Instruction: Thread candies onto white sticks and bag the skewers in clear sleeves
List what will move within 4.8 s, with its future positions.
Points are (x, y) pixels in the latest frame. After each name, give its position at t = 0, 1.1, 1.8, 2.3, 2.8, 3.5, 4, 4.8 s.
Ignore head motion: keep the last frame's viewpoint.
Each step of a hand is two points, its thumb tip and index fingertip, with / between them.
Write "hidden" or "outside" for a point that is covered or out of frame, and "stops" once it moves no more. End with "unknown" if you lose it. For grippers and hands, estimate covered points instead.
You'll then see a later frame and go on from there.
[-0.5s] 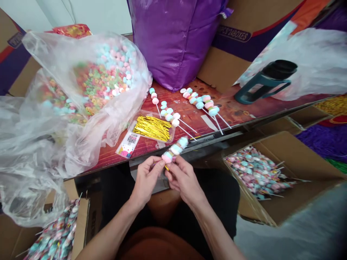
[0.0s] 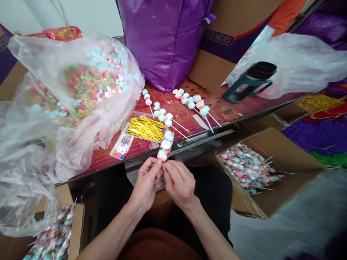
sleeved pastel candy skewer: (166, 145) (257, 171) hidden hidden hidden hidden hidden hidden
clear printed sleeve: (123, 144) (127, 142) (132, 147) (152, 160) (157, 147) (144, 136) (149, 142) (143, 147)
pastel candy skewer: (202, 106) (202, 106) (202, 106) (202, 106) (202, 106) (189, 136) (182, 152) (162, 157)
left hand: (164, 160)/(163, 167) (139, 149)/(139, 144) (137, 156)/(134, 159) (155, 155)/(152, 161) (154, 138)/(150, 145) (139, 132)/(137, 138) (143, 137)/(142, 141) (144, 141)/(146, 141)
right hand: (166, 169)/(158, 165) (244, 172)/(240, 174) (138, 160)/(139, 160) (166, 158)/(167, 170) (194, 131)/(191, 143) (207, 152)/(203, 150) (209, 167)/(204, 167) (186, 170)/(182, 171)

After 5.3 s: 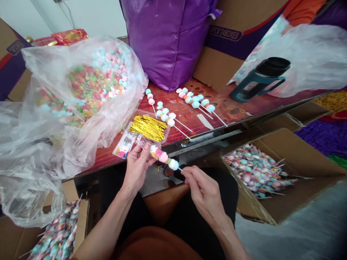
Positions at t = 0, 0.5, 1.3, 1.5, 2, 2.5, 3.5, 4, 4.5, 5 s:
clear printed sleeve: (145, 145) (150, 144) (157, 152) (152, 147) (119, 146) (125, 138) (147, 133) (160, 141) (167, 146) (163, 143)
pastel candy skewer: (164, 157) (159, 157) (156, 149) (151, 146) (118, 145) (124, 138) (146, 133) (160, 141) (166, 146) (162, 143)
gold twist tie: hidden hidden hidden hidden hidden hidden (138, 149) (152, 160) (149, 162) (158, 159)
left hand: (151, 145)/(152, 145) (156, 146)/(156, 145) (162, 156)/(165, 156) (161, 160)/(164, 160) (124, 158)/(130, 153) (128, 151)/(129, 152) (143, 150)/(140, 152) (154, 157)/(150, 161) (159, 159)/(158, 161) (160, 157)/(158, 165)
right hand: (186, 173)/(180, 176) (174, 178)/(170, 185) (163, 178)/(161, 188) (159, 174)/(156, 181) (140, 160)/(142, 174) (161, 121)/(159, 122) (146, 151)/(146, 154) (157, 158)/(156, 162) (158, 159)/(159, 164) (163, 162)/(156, 161)

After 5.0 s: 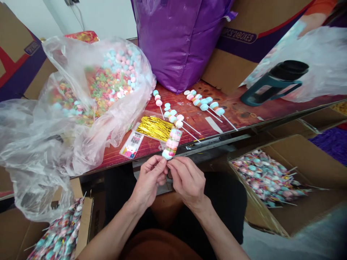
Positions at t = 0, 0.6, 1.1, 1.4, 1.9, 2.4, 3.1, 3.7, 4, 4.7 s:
clear printed sleeve: (172, 144) (183, 165) (283, 167) hidden hidden hidden hidden hidden hidden hidden
pastel candy skewer: (172, 144) (183, 165) (283, 167) hidden hidden hidden hidden hidden hidden hidden
gold twist tie: (167, 161) (184, 179) hidden hidden hidden hidden hidden hidden hidden hidden
clear printed sleeve: (133, 144) (133, 144) (133, 144) (135, 142) (153, 156) (171, 157) (150, 138) (146, 139) (149, 143) (149, 142)
pastel candy skewer: (197, 103) (197, 103) (197, 103) (197, 103) (197, 103) (197, 103) (198, 104) (181, 155) (174, 159) (161, 156)
left hand: (169, 159)/(167, 167) (185, 173)/(189, 191) (146, 149)/(148, 146) (134, 142)/(133, 145) (152, 163)/(152, 165) (170, 153)/(168, 157) (143, 130)/(143, 134) (134, 131)/(135, 135) (142, 135)/(143, 137) (156, 141)/(150, 142)
right hand: (172, 165)/(164, 163) (191, 180)/(186, 185) (256, 177)/(241, 175) (192, 169)/(189, 166) (161, 163)/(160, 169) (187, 160)/(187, 177) (213, 118)/(209, 119) (206, 178)/(203, 177) (204, 177)/(199, 177) (186, 180)/(179, 177)

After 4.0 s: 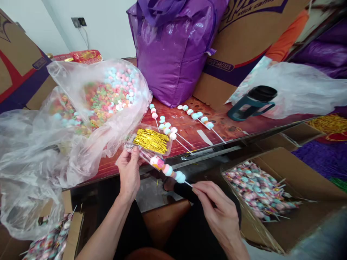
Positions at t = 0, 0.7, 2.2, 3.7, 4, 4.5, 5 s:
clear printed sleeve: (145, 155) (145, 153) (147, 157) (148, 161) (148, 160) (150, 161) (141, 162)
pastel candy skewer: (168, 170) (156, 167) (154, 168) (152, 167) (146, 158) (149, 159) (143, 165)
left hand: (138, 147)/(139, 148) (151, 153)/(146, 153) (157, 161)/(157, 164) (155, 164)/(160, 167) (157, 168)/(162, 168) (159, 171)/(163, 170) (158, 177)/(163, 167)
right hand: (196, 189)/(191, 189) (179, 192)/(173, 189) (172, 193)/(167, 197) (174, 187)/(168, 189) (166, 186)/(159, 189) (161, 189)/(159, 198) (159, 173)/(159, 184)

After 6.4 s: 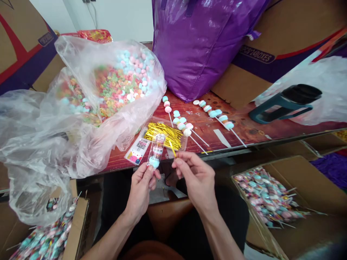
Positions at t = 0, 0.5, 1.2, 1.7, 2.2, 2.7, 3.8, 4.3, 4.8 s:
clear printed sleeve: (157, 150) (156, 146) (156, 143) (162, 146) (166, 150) (162, 147) (180, 156) (179, 153) (181, 157)
pastel candy skewer: (156, 152) (156, 148) (156, 145) (162, 148) (166, 152) (162, 149) (179, 157) (178, 155) (180, 159)
gold twist tie: (173, 149) (170, 131) (167, 174) (167, 177) (176, 165) (167, 163) (169, 171) (163, 166) (172, 178)
left hand: (157, 165)/(156, 172) (159, 163)/(160, 166) (160, 158)/(162, 157) (168, 166)/(173, 165) (166, 167)/(170, 173) (163, 164)/(168, 173) (172, 172)/(172, 173) (172, 168)/(170, 174) (176, 176)/(170, 177)
right hand: (176, 158)/(175, 155) (171, 130)/(170, 131) (167, 178)/(165, 183) (163, 178)/(163, 191) (169, 169)/(170, 178) (161, 164)/(163, 173) (171, 172)/(173, 181) (175, 173)/(171, 176) (173, 177)/(174, 180)

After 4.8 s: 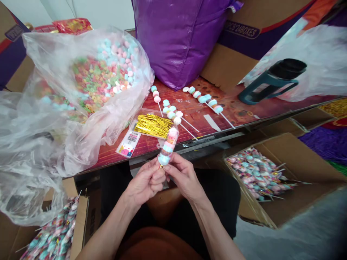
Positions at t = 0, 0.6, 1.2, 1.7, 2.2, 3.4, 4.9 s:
clear printed sleeve: (169, 146) (166, 143) (176, 144) (184, 159) (288, 177) hidden hidden
pastel candy skewer: (169, 147) (166, 145) (175, 147) (185, 160) (288, 177) hidden hidden
gold twist tie: (162, 166) (164, 166) (171, 165) (191, 177) hidden hidden hidden
pastel candy skewer: (179, 114) (179, 114) (179, 114) (179, 114) (179, 114) (193, 113) (196, 110)
left hand: (164, 163)/(161, 166) (163, 159)/(161, 165) (171, 155)/(177, 161) (193, 172)/(196, 186) (186, 118)/(191, 120) (175, 104)/(178, 104) (186, 86)/(187, 89)
right hand: (162, 166)/(165, 169) (168, 165)/(166, 168) (179, 166)/(173, 172) (198, 181)/(190, 182) (258, 177)/(243, 174) (207, 120)/(200, 123) (201, 123)/(197, 126)

